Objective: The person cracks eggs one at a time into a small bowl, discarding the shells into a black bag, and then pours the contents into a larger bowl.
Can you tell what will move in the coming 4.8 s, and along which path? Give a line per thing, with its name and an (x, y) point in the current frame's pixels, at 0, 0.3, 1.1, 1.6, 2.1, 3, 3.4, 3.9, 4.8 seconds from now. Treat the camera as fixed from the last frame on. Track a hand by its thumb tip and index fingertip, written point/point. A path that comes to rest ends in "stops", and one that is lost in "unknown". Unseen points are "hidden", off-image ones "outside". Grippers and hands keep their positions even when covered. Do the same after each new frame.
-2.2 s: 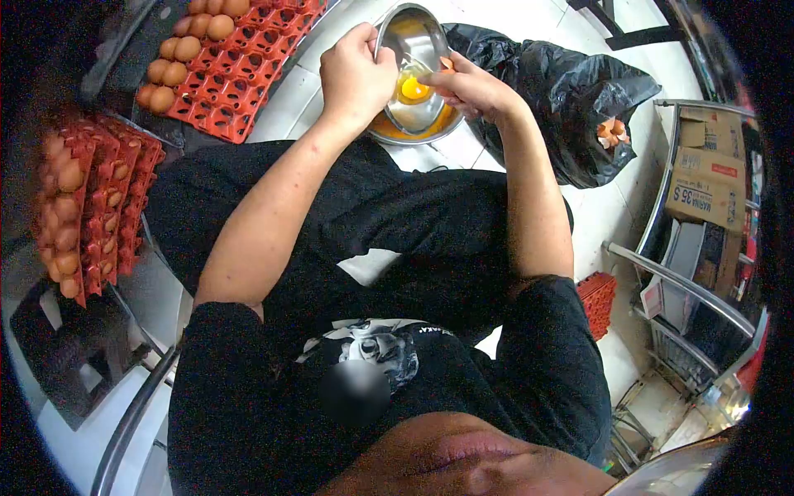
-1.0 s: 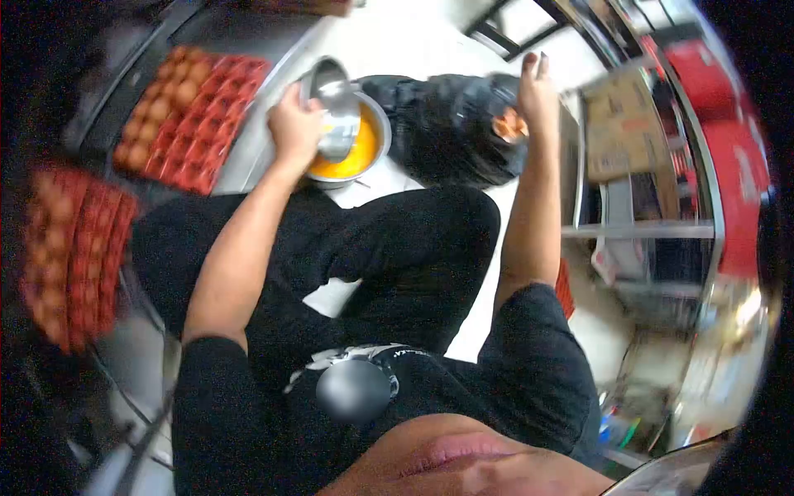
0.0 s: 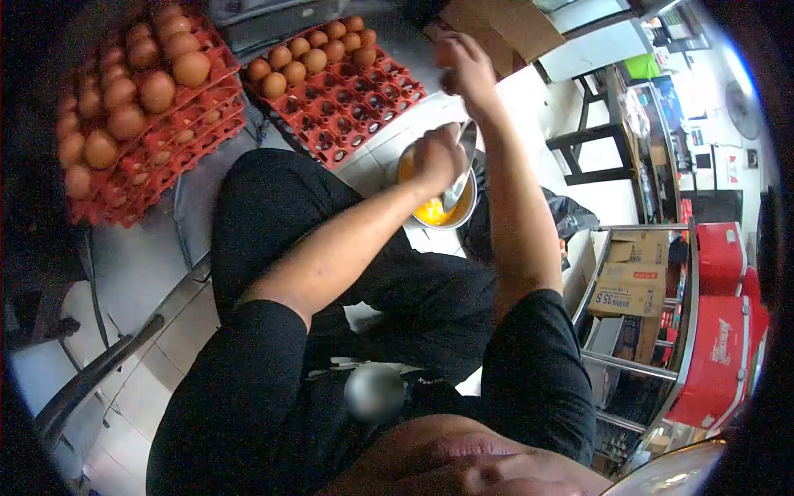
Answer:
small steel bowl: (459, 165) (460, 151) (457, 174) (459, 181) (467, 177) (463, 165) (460, 164) (449, 192) (463, 156)
brown egg: (445, 53) (508, 166) (458, 181) (455, 189) (480, 178) (529, 183) hidden hidden hidden
brown egg: (365, 56) (365, 56) (365, 56) (365, 56) (365, 56) (365, 56) (365, 56) (370, 50) (466, 188)
left hand: (460, 145)/(455, 138) (451, 121)/(446, 116) (443, 147)/(443, 148) (446, 154)/(444, 154) (455, 156)/(450, 157) (450, 143)/(450, 141) (453, 147)/(448, 141) (464, 168)/(457, 153) (447, 135)/(440, 137)
right hand: (445, 39)/(444, 40) (502, 163)/(506, 151) (451, 187)/(451, 179) (449, 195)/(448, 176) (468, 182)/(468, 186) (525, 176)/(528, 175) (585, 214)/(587, 217) (359, 58)/(374, 41) (470, 187)/(471, 176)

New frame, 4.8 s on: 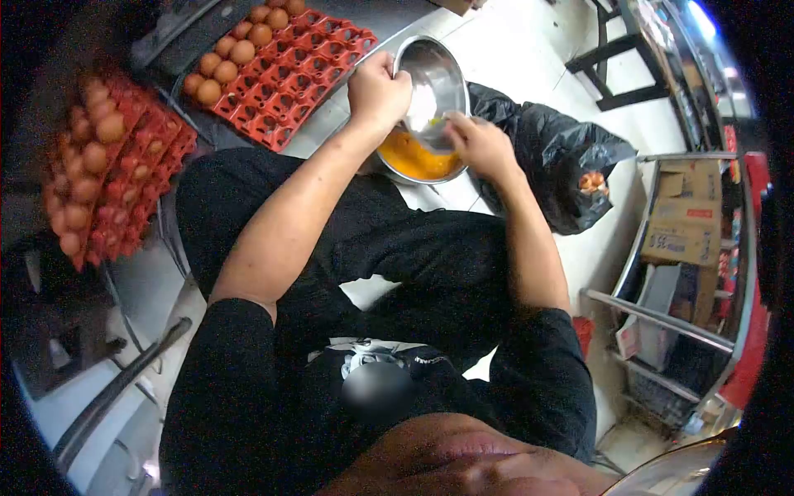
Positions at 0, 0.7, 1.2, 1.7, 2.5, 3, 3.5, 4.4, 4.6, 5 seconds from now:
small steel bowl: (429, 93) (441, 114) (440, 119) (440, 108) (440, 101) (438, 101) (421, 112) (411, 85) (412, 82) (426, 92)
brown egg: (455, 129) (431, 125) (439, 123) (463, 113) (494, 107) hidden hidden hidden hidden hidden
brown egg: (208, 92) (208, 92) (208, 92) (208, 92) (208, 92) (208, 92) (208, 92) (502, 52) (498, 101) (446, 111)
left hand: (400, 75)/(394, 80) (416, 94)/(410, 100) (419, 98)/(410, 103) (422, 96)/(416, 100) (417, 86)/(415, 88) (414, 84)/(410, 82) (426, 93)/(416, 85) (396, 55)/(391, 52) (388, 55)/(383, 57) (401, 66)/(400, 68)
right hand: (454, 128)/(454, 115) (427, 136)/(434, 130) (434, 131)/(440, 129) (445, 111)/(456, 124) (480, 103)/(501, 104) (656, 170)/(633, 167) (240, 72)/(265, 44) (485, 47)/(485, 40) (490, 98)/(494, 85) (439, 116)/(444, 101)

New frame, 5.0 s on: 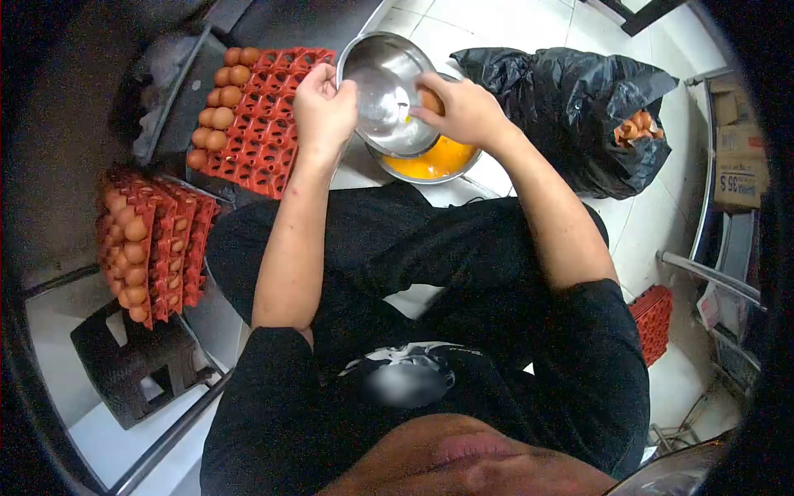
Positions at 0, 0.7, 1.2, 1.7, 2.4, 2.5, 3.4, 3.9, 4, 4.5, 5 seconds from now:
small steel bowl: (388, 94) (414, 116) (409, 112) (397, 81) (406, 100) (406, 101) (369, 83) (378, 102) (387, 99) (408, 107) (413, 118)
brown egg: (429, 100) (424, 113) (436, 97) (438, 97) (674, 124) hidden hidden hidden hidden hidden hidden
brown egg: (216, 141) (216, 141) (216, 141) (216, 141) (216, 141) (216, 141) (207, 146) (445, 59) (455, 126) (435, 117) (436, 123)
left hand: (350, 79)/(348, 83) (379, 97)/(376, 100) (380, 100)/(375, 106) (395, 106)/(396, 103) (369, 98)/(366, 102) (370, 95)/(368, 95) (385, 100)/(380, 86) (356, 85)/(352, 94) (359, 88)/(353, 99) (376, 97)/(371, 105) (381, 100)/(378, 106)
right hand: (419, 110)/(422, 91) (419, 131)/(416, 102) (408, 112)/(430, 98) (416, 102)/(437, 95) (690, 110)/(688, 121) (664, 82)/(668, 91) (193, 154)/(201, 114) (419, 69)/(420, 49) (449, 121)/(448, 111) (429, 128)/(436, 118) (421, 136)/(433, 127)

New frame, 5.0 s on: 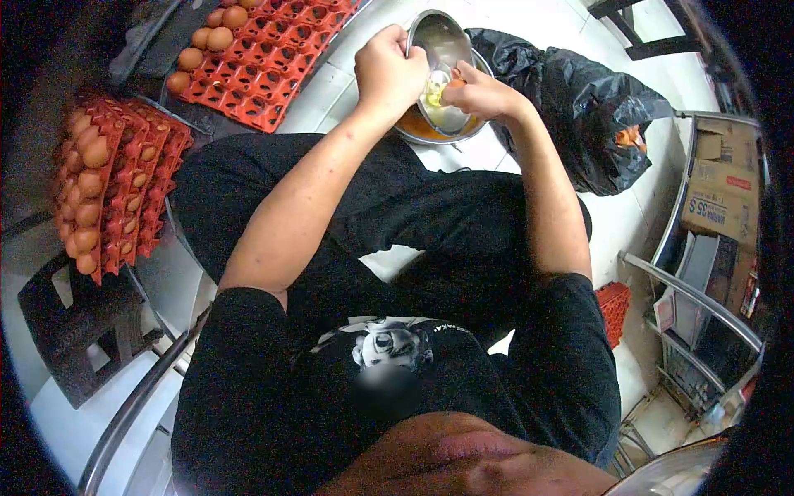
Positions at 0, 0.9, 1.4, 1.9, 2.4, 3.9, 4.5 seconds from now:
small steel bowl: (440, 73) (450, 42) (448, 29) (413, 38) (394, 19) (399, 17) (425, 50)
brown egg: (455, 84) (467, 77) (504, 55) (535, 60) (518, 65) hidden hidden
brown egg: (220, 38) (220, 38) (220, 38) (220, 38) (220, 38) (221, 32) outside
left hand: (412, 48)/(407, 53) (438, 60)/(435, 63) (430, 50)/(427, 56) (357, 26)/(354, 25) (334, 22)/(333, 24) (421, 43)/(414, 32) (401, 24)/(396, 23)
right hand: (441, 93)/(450, 88) (441, 75)/(453, 71) (477, 47)/(506, 39) (521, 49)/(536, 52) (505, 60)/(523, 50) (211, 47)/(221, 21) outside

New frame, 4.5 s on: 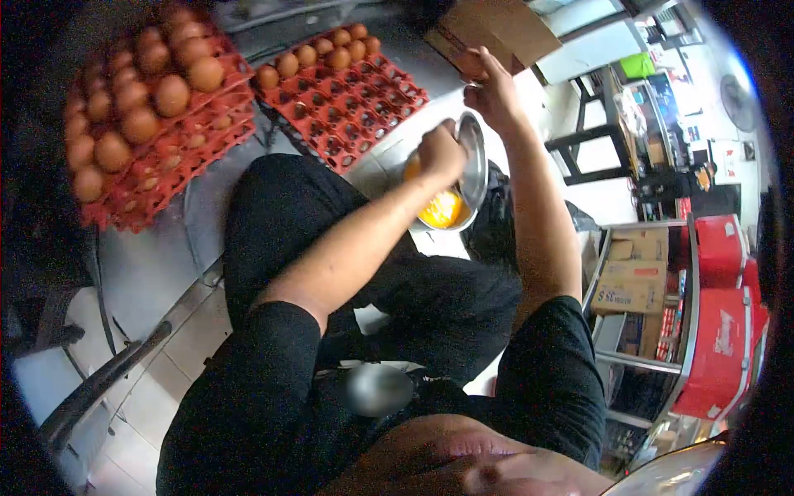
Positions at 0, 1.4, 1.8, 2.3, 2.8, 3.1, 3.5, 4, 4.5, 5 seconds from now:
small steel bowl: (468, 164) (468, 188) (469, 182) (489, 153) (473, 162) (459, 162) (464, 165) (456, 190) (474, 138) (463, 155)
brown egg: (470, 64) (465, 189) (484, 182) (488, 180) (476, 185) (528, 191) hidden hidden hidden hidden
brown egg: (339, 58) (339, 58) (339, 58) (339, 58) (339, 58) (339, 58) (339, 58) (339, 58) (347, 49) (513, 156)
left hand: (462, 141)/(456, 137) (455, 163)/(451, 166) (456, 159)/(451, 162) (476, 159)/(474, 160) (460, 151)/(459, 150) (444, 143)/(442, 144) (447, 145)/(442, 147) (472, 163)/(458, 153) (483, 168)/(479, 162) (457, 135)/(451, 135)
right hand: (483, 51)/(467, 55) (458, 198)/(460, 172) (468, 184)/(476, 175) (477, 177)/(483, 174) (468, 185)/(474, 175) (532, 183)/(522, 187) (609, 225)/(589, 231) (365, 77)/(379, 61) (338, 53)/(358, 40) (507, 153)/(511, 145)

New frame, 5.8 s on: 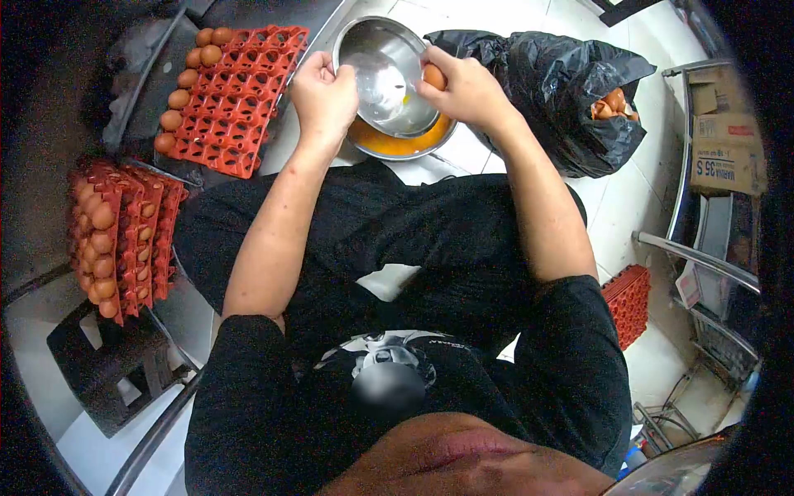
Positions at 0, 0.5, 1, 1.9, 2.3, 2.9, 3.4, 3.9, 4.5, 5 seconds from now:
small steel bowl: (387, 77) (391, 85) (394, 88) (371, 41) (374, 56) (371, 78) (375, 74) (361, 72) (344, 70) (369, 63)
brown egg: (433, 77) (409, 87) (420, 89) (427, 73) (427, 67) (651, 68) hidden hidden hidden hidden
brown egg: (211, 55) (211, 55) (211, 55) (211, 55) (211, 55) (211, 55) (211, 55) (207, 53) outside (421, 67)
left hand: (345, 67)/(342, 77) (352, 72)/(350, 82) (360, 75)/(357, 81) (362, 66)/(359, 70) (360, 66)/(358, 59) (331, 68)/(327, 78) (346, 67)/(339, 66) (375, 74)/(375, 51) (323, 52)/(320, 48) (328, 59)/(328, 63)
right hand: (420, 81)/(428, 65) (399, 100)/(406, 83) (405, 100)/(419, 99) (404, 84)/(421, 72) (399, 81)/(426, 61) (646, 50)/(649, 62) outside (198, 68)/(203, 50) outside (406, 75)/(413, 58)

